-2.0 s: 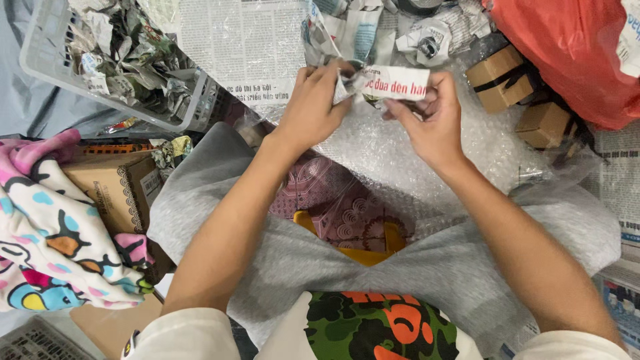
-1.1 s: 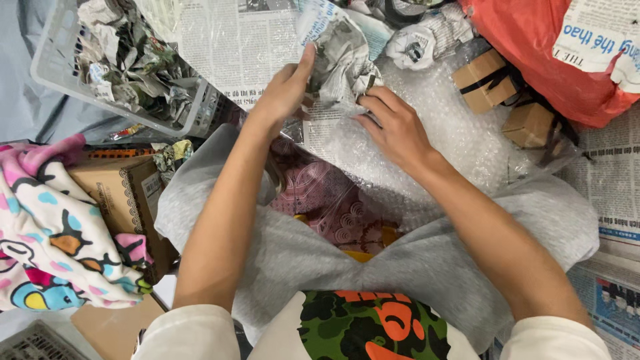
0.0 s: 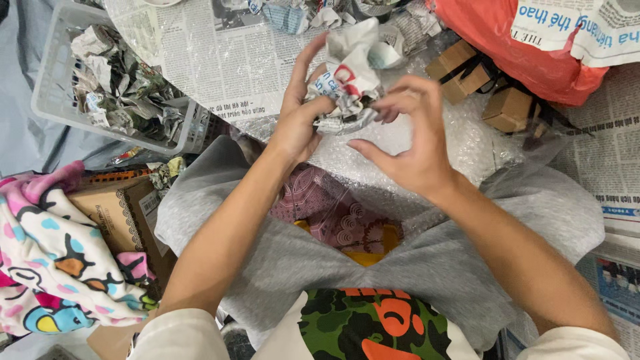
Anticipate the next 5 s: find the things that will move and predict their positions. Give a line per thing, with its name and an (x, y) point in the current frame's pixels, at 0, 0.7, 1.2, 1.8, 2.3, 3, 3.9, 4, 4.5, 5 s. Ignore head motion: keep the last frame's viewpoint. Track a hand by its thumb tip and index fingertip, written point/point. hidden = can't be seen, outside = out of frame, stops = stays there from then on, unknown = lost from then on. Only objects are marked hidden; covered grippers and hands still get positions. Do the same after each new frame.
newspaper-wrapped round bundle: (347, 90) (355, 113) (357, 123) (363, 112) (370, 100) (365, 105) (381, 103) (387, 99) (379, 104) (380, 98)
left hand: (331, 111)/(326, 38) (347, 102)/(360, 80) (343, 97)/(363, 85) (338, 61)/(376, 86) (346, 65)/(355, 74) (340, 68)/(357, 61) (371, 61)/(379, 91) (367, 61)/(382, 85) (370, 63)/(376, 91) (355, 64)/(377, 67)
right hand: (358, 140)/(378, 99) (345, 143)/(355, 102) (343, 145)/(356, 110) (355, 146)/(370, 101) (357, 97)/(369, 72) (392, 78)/(375, 71) (408, 71)/(392, 72) (409, 65)/(395, 71) (395, 72)/(382, 79) (397, 67)/(385, 75)

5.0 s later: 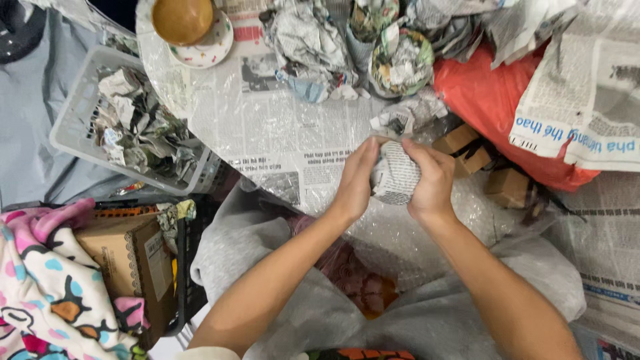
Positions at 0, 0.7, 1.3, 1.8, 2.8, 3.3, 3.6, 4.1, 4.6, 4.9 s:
newspaper-wrapped round bundle: (395, 172) (378, 154) (350, 92) outside hidden hidden hidden hidden hidden hidden
newspaper sheet with blue headline: (590, 90) (590, 90) (590, 90) (590, 90) (590, 90) outside (544, 82) (384, 151) (383, 152) (378, 156)
left hand: (377, 144)/(394, 145) (365, 128)/(378, 128) (300, 95)/(317, 80) (287, 98)/(296, 95) (349, 119)/(355, 120) (391, 161)/(395, 157) (389, 143)/(412, 147) (363, 159)/(359, 148) (341, 157)/(326, 121) (324, 158)/(322, 110)
right hand: (411, 146)/(399, 150) (409, 164)/(394, 146) (364, 120)/(367, 99) outside (423, 93)/(443, 50) (582, 117)/(591, 106) (484, 175)/(474, 163) (366, 229)/(376, 192) (378, 221)/(385, 188) (379, 218)/(385, 187)

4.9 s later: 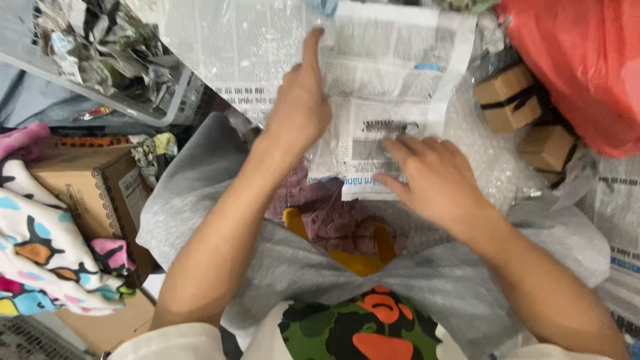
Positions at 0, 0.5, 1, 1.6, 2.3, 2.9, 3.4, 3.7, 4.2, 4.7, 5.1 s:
newspaper sheet with blue headline: (385, 98) (393, 109) (376, 98) (374, 97) (360, 97) (345, 87) (356, 110) (365, 151) (411, 96) (398, 163) (416, 177)
small clear glass: hidden hidden hidden hidden hidden hidden hidden (410, 115) (351, 239) (430, 159) (406, 174)
left hand: (317, 96)/(319, 26) (323, 100)/(332, 89) (313, 115)/(318, 62) (310, 117)/(308, 86) (336, 117)/(314, 105) (336, 116)/(311, 108) (357, 137)/(323, 86) (363, 133)/(368, 85) (360, 136)/(422, 86) (367, 115)/(390, 85) (368, 146)/(372, 116)
right hand: (378, 177)/(390, 140) (401, 162)/(417, 123) (397, 162)/(410, 122) (378, 156)/(381, 123) unknown

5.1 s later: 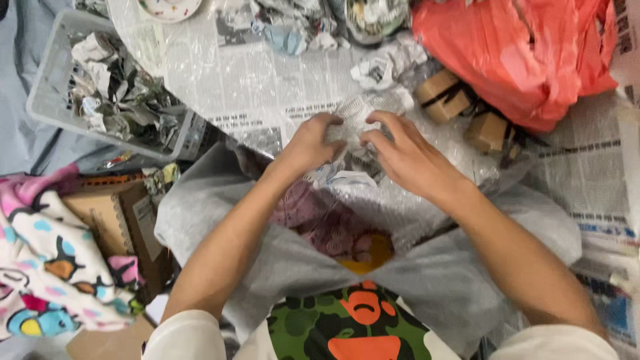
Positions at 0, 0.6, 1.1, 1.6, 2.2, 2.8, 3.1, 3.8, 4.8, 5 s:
newspaper sheet with blue headline: (358, 145) (367, 188) (361, 218) (357, 218) (365, 219) (376, 222) (385, 242) (398, 261) (381, 214) (393, 208)
small clear glass: (360, 152) (369, 215) (399, 210) (364, 211) (364, 213) (377, 235) (378, 289) hidden hidden hidden
left hand: (338, 144)/(338, 119) (343, 213)/(315, 164) (315, 195)/(337, 186) (322, 199)/(339, 193) (333, 200)/(353, 199) (329, 239)/(353, 229) (338, 288)/(355, 280) (365, 305)/(360, 276) (361, 252)/(358, 223) (362, 236)/(363, 214)
right hand: (379, 154)/(365, 136) (369, 222)/(369, 182) (383, 214)/(386, 198) (355, 223)/(360, 204) (362, 223)/(362, 200) (409, 254)/(404, 235) (391, 301)/(394, 280) (388, 297)/(384, 289) (390, 252)/(394, 228) (388, 243)/(395, 216)

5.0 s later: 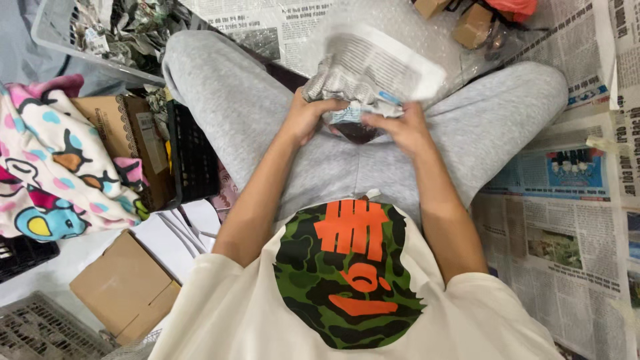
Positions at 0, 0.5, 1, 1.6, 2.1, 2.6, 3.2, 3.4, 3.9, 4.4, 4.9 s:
newspaper sheet with blue headline: (370, 76) (371, 84) (372, 79) (369, 97) (373, 94) (366, 97) (361, 104) (365, 103) (375, 96) (377, 106) (371, 110)
left hand: (343, 103)/(343, 88) (354, 113)/(354, 95) (329, 94)/(344, 82) (338, 113)/(351, 93) (340, 109)/(352, 93) (357, 116)/(354, 97) (349, 111)/(348, 99) (344, 100)/(347, 96) (336, 93)/(337, 89) (336, 118)/(348, 112) (344, 123)/(343, 113)
right hand: (366, 118)/(373, 92) (372, 112)/(375, 102) (380, 94)/(379, 90) (380, 98)/(379, 96) (373, 106)/(378, 94) (374, 103)/(373, 103) (357, 129)/(365, 108) (360, 119)/(368, 103) (383, 98)/(386, 91) (383, 104)/(385, 99) (380, 109)/(381, 100)

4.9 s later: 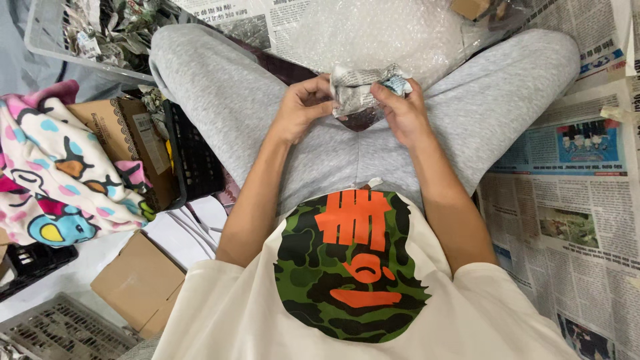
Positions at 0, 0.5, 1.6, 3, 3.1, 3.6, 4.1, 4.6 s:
newspaper sheet with blue headline: (366, 90) (366, 90) (330, 4) outside outside (333, 13) outside outside
left hand: (338, 107)/(336, 96) (336, 110)/(349, 91) outside (312, 12)/outside (311, 12)/outside (325, 24)/(324, 9) outside outside
right hand: (376, 88)/(377, 78) (373, 89)/(377, 73) (350, 8)/(349, 15) outside outside (347, 15)/outside outside outside

